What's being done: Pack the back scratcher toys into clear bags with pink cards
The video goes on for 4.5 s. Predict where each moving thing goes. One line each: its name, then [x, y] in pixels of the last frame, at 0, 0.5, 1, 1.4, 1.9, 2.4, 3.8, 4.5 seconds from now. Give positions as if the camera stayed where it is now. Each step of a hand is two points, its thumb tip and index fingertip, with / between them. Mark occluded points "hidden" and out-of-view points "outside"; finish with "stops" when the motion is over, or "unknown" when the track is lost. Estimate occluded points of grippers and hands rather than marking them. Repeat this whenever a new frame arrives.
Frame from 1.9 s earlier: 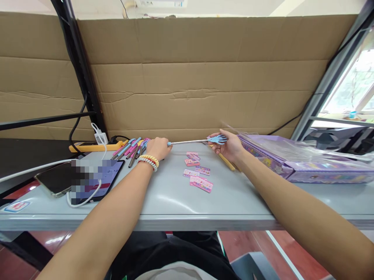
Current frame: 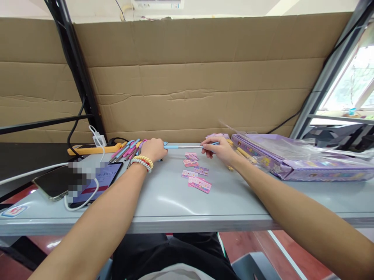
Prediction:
blue telescopic back scratcher: [191, 147] [194, 147] [194, 148] [194, 148] [195, 147] [195, 148] [196, 128] [201, 125]
left hand: [164, 152]/[161, 152] [172, 152]/[166, 153] [178, 153]/[168, 154] [177, 153]/[168, 154] [179, 153]/[170, 154] [180, 153]/[171, 154] [173, 134]/[174, 135] [151, 131]/[154, 131]
right hand: [202, 147]/[202, 148] [203, 146]/[203, 147] [204, 145]/[204, 146] [203, 146]/[203, 149] [204, 144]/[204, 147] [203, 144]/[203, 148] [224, 117]/[225, 125] [275, 110]/[272, 122]

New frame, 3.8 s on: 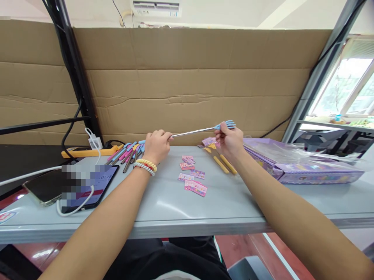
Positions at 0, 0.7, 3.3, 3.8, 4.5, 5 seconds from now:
blue telescopic back scratcher: [193, 132] [197, 130] [217, 132] [220, 132] [193, 140] [199, 131]
left hand: [170, 138]/[171, 139] [148, 135]/[151, 135] [161, 137]/[161, 139] [161, 138]/[160, 139] [190, 144]/[184, 147] [150, 137]/[151, 139]
right hand: [219, 122]/[220, 130] [267, 116]/[264, 128] unknown

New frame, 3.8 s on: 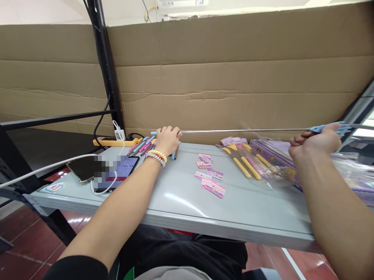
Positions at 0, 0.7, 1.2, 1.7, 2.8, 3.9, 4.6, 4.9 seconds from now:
blue telescopic back scratcher: [245, 131] [215, 138] [221, 128] [215, 129] [220, 139] [202, 138] [198, 134] [197, 131]
clear plastic bag: hidden hidden hidden hidden hidden hidden [222, 144] [227, 136]
left hand: [180, 133]/[179, 134] [211, 142]/[203, 144] [169, 132]/[170, 133] [169, 132]/[168, 134] [201, 148]/[194, 151] [192, 147]/[188, 149] [190, 144]/[187, 147] [190, 141]/[187, 144]

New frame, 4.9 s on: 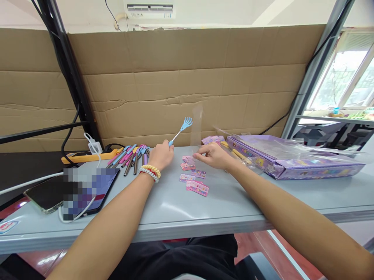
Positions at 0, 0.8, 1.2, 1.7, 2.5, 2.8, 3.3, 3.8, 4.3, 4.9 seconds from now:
blue telescopic back scratcher: [177, 135] [188, 139] [190, 145] [189, 146] [190, 146] [190, 146] [192, 148] [191, 149] [190, 148] [192, 144]
clear plastic bag: [204, 137] [213, 118] [221, 103] [248, 102] [237, 96] [240, 92] [231, 99] [243, 116] [235, 128] [222, 136]
left hand: [171, 146]/[169, 149] [181, 148]/[176, 154] [182, 150]/[179, 155] [183, 152]/[180, 155] [182, 151]/[180, 153] [185, 150]/[181, 152] [186, 152]/[184, 155] [189, 153]/[186, 160] [189, 153]/[186, 159] [189, 150]/[188, 152]

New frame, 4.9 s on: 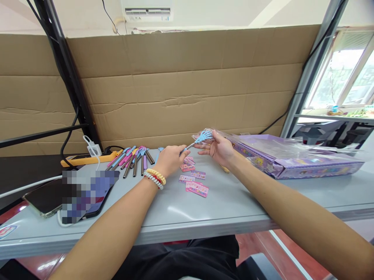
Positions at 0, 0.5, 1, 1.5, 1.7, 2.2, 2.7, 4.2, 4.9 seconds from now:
blue telescopic back scratcher: [191, 145] [190, 145] [189, 144] [190, 143] [190, 144] [197, 146] [203, 142] [194, 152] [178, 148]
clear plastic bag: [221, 136] [212, 132] [206, 132] [211, 133] [212, 134] [215, 134] [221, 129] [188, 136] [167, 138]
left hand: [188, 151]/[187, 153] [187, 150]/[186, 151] [185, 150]/[186, 147] [186, 150]/[187, 144] [187, 151]/[188, 146] [193, 155]/[193, 152] [185, 160]/[183, 164] [191, 146]/[188, 148] [183, 139]/[176, 141]
right hand: [212, 132]/[202, 135] [222, 127]/[205, 128] [218, 127]/[199, 130] [210, 130]/[196, 134] [209, 131]/[197, 136] [200, 138]/[192, 139] [207, 131]/[200, 132] [192, 162]/[195, 170] [196, 175]/[182, 163]

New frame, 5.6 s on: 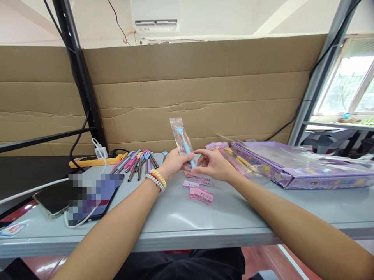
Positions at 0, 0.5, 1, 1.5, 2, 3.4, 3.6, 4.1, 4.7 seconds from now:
blue telescopic back scratcher: [186, 147] [186, 148] [186, 145] [187, 139] [181, 140] [175, 144] [176, 142] [185, 146] [187, 141]
clear plastic bag: [183, 142] [183, 143] [184, 142] [185, 135] [175, 134] [172, 141] [173, 138] [182, 136] [183, 132]
left hand: [197, 154]/[193, 153] [197, 155]/[193, 155] [199, 156]/[195, 155] [200, 162]/[196, 155] [194, 150]/[190, 149] [187, 150]/[182, 151] [189, 153]/[184, 153] [197, 159]/[192, 157] [200, 166]/[195, 151]
right hand: [192, 171]/[192, 155] [196, 170]/[191, 153] [196, 166]/[192, 157] [197, 165]/[191, 150] [199, 167]/[189, 151] [194, 177]/[191, 170] [194, 171]/[195, 173] [193, 166]/[197, 169] [194, 165]/[202, 167]

